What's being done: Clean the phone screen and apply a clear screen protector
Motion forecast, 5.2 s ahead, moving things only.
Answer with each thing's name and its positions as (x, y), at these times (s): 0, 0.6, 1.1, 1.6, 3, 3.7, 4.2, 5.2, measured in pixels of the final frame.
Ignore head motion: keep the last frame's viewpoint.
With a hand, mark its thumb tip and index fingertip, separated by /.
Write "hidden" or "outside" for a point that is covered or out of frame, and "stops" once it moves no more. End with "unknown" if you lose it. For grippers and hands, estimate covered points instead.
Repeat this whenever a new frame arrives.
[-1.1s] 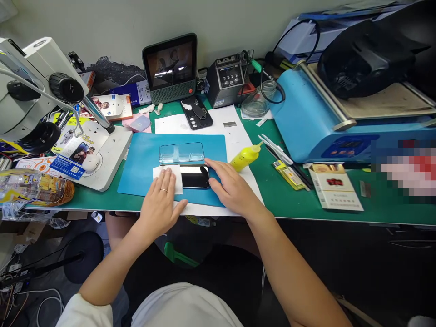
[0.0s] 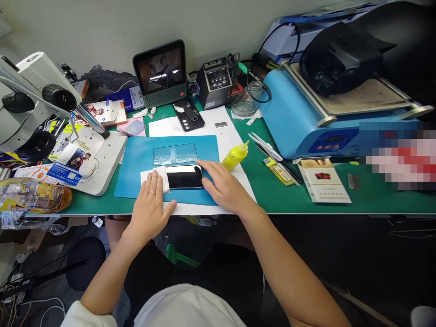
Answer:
white cleaning wipe: (155, 181) (167, 173) (170, 180) (183, 173) (195, 177) (173, 183) (161, 178) (163, 179)
left hand: (175, 198)/(161, 174) (189, 196)/(176, 170) (196, 199)/(180, 170) (210, 200)/(191, 170) (220, 200)/(205, 170) (193, 200)/(181, 173) (181, 199)/(168, 172) (187, 199)/(169, 172)
right hand: (203, 176)/(193, 161) (203, 178)/(194, 161) (203, 178)/(194, 162) (204, 177)/(195, 160) (216, 180)/(200, 152) (203, 181)/(194, 157) (203, 180)/(194, 159) (202, 181)/(192, 160)

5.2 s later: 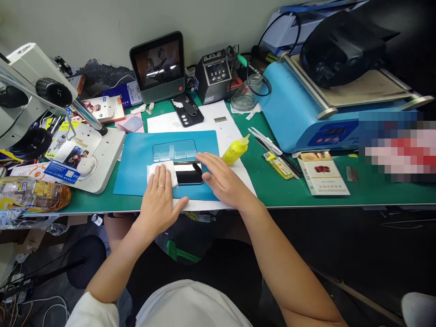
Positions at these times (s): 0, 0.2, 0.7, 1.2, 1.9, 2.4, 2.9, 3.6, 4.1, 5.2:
white cleaning wipe: (162, 175) (168, 168) (179, 175) (191, 174) (193, 174) (193, 177) (191, 174) (168, 170) (162, 174) (172, 177)
left hand: (187, 194)/(168, 168) (194, 194)/(177, 166) (207, 197)/(189, 168) (219, 197)/(200, 168) (221, 194)/(203, 166) (219, 194)/(202, 167) (214, 192)/(198, 167) (191, 192)/(179, 165) (187, 199)/(172, 169) (185, 198)/(185, 178)
right hand: (202, 175)/(191, 156) (203, 175)/(191, 155) (204, 176)/(192, 155) (214, 173)/(201, 147) (215, 175)/(202, 145) (215, 174)/(201, 146) (213, 172)/(200, 146) (213, 175)/(196, 149) (214, 177)/(195, 152) (213, 176)/(193, 154)

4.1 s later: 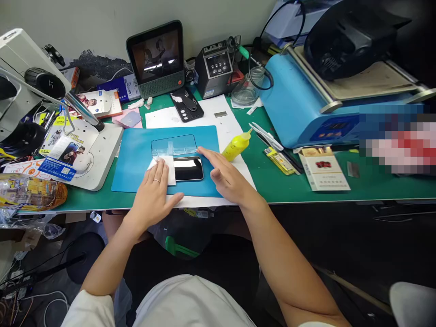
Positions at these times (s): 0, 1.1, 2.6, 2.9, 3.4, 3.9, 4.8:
white cleaning wipe: (161, 171) (172, 174) (157, 170) (162, 180) (176, 165) (165, 168) (177, 164)
left hand: (187, 196)/(172, 166) (185, 195)/(185, 175) (172, 190)/(166, 166) (183, 206)/(173, 178) (200, 183)/(186, 159) (186, 185)/(174, 162) (200, 191)/(186, 164)

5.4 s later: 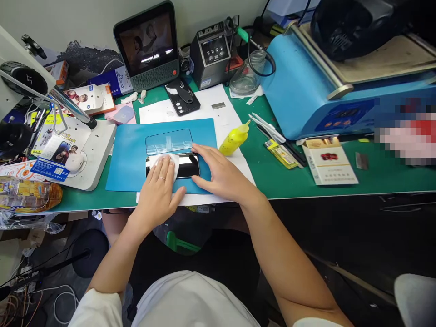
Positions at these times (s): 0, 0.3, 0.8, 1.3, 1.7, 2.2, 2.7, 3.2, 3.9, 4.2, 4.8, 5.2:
white cleaning wipe: (163, 167) (156, 169) (156, 161) (156, 165) (156, 169) (174, 164) (181, 161) (187, 168) (185, 170) (182, 171) (156, 170) (148, 173)
left hand: (185, 185)/(176, 160) (177, 184)/(167, 159) (178, 182)/(167, 158) (179, 181)/(164, 158) (177, 184)/(164, 160) (203, 189)/(186, 161) (218, 195)/(193, 157) (228, 204)/(199, 162) (226, 205)/(197, 161) (218, 203)/(193, 161) (185, 198)/(164, 163) (180, 201)/(158, 166)
right hand: (194, 177)/(188, 146) (191, 177)/(188, 147) (192, 176)/(187, 146) (192, 177)/(188, 148) (192, 176)/(186, 149) (194, 176)/(189, 144) (195, 176)/(194, 136) (205, 170)/(190, 142) (204, 166)/(190, 144) (201, 165)/(191, 143) stops

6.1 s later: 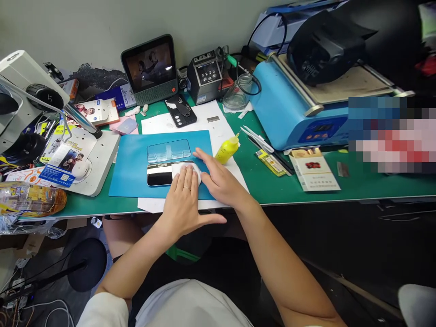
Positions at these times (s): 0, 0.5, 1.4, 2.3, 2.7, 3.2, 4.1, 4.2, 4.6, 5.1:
white cleaning wipe: (186, 174) (184, 166) (126, 166) (141, 165) (172, 146) (186, 142) stops
clear black-edged screen protector: (169, 151) (169, 151) (166, 153) (163, 148) (171, 166) (170, 169) (172, 174) stops
left hand: (229, 217)/(197, 167) (221, 200)/(193, 163) (121, 169)/(129, 160) (141, 180)/(143, 166) (155, 160)/(158, 147) (145, 161)/(153, 154) (157, 190)/(155, 166) stops
right hand: (203, 172)/(193, 149) (206, 171)/(196, 148) (176, 159)/(164, 135) (180, 157)/(168, 139) (196, 175)/(190, 144) (196, 184)/(188, 158) (184, 182)/(170, 163) (184, 182)/(170, 163) (184, 183)/(171, 163) (184, 183)/(173, 171)

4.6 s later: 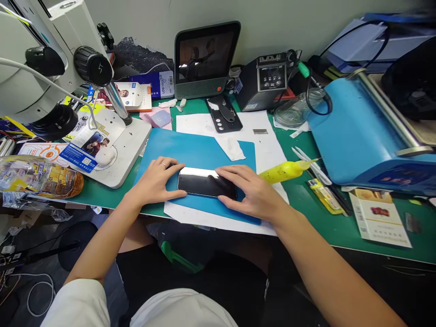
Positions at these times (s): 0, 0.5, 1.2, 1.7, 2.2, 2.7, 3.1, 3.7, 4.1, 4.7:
right hand: (220, 193)/(213, 169) (220, 194)/(211, 178) (221, 194)/(211, 180) (221, 194)/(211, 179) (220, 194)/(211, 180) (221, 194)/(211, 179) (220, 194)/(211, 179) (220, 194)/(212, 179) (220, 194)/(211, 179) (220, 194)/(211, 172)

